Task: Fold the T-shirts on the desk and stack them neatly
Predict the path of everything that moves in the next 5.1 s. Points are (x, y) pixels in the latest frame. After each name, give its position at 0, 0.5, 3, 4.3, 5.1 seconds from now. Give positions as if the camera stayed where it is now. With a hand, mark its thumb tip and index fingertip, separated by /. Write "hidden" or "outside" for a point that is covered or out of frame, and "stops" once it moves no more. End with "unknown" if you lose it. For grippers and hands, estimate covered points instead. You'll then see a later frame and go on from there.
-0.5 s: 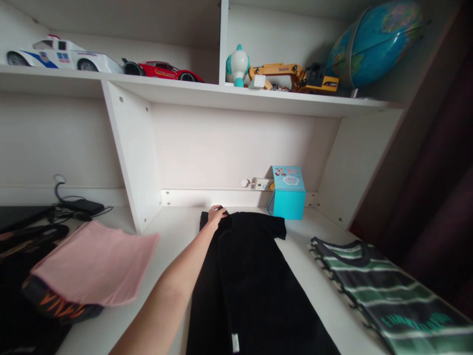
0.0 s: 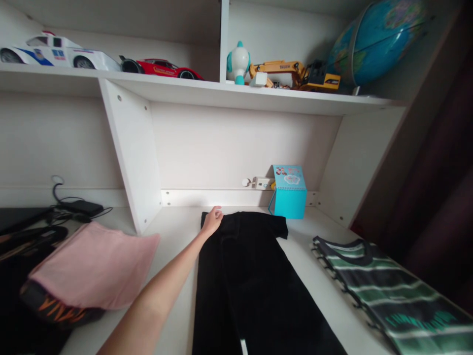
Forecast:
black T-shirt with colorful print: (251, 286) (245, 279) (227, 292) (234, 278) (234, 278)
left hand: (224, 215)/(223, 209) (226, 239)/(223, 225) (214, 224)/(216, 221) (249, 225)/(243, 213) outside/(240, 327)

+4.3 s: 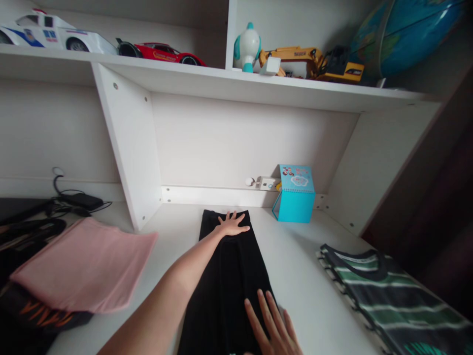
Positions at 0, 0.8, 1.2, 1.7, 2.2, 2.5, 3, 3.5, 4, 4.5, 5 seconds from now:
black T-shirt with colorful print: (233, 286) (233, 286) (235, 284) (236, 281) (238, 278) (249, 213) (250, 275) (239, 292) (245, 310) (259, 299) (274, 327)
left hand: (251, 228)/(245, 215) outside/(237, 354) unknown
right hand: (244, 346)/(246, 304) outside unknown

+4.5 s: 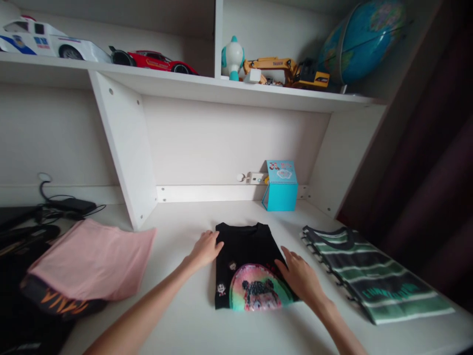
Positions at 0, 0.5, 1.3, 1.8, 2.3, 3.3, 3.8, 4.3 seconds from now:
black T-shirt with colorful print: (253, 268) (266, 281) (381, 270) (369, 274) stops
pink T-shirt: (96, 259) (96, 259) (96, 259) (96, 259) (107, 266) (206, 267) (243, 278) (267, 264)
left hand: (223, 246)/(222, 235) (234, 269)/(230, 249) (357, 279)/(333, 248) (203, 245)/(205, 238) (99, 231)/(104, 234) (264, 308)/(257, 316) (245, 232)/(228, 241) (167, 207)/(159, 206)
right hand: (278, 263)/(277, 252) (290, 264)/(282, 255) unknown

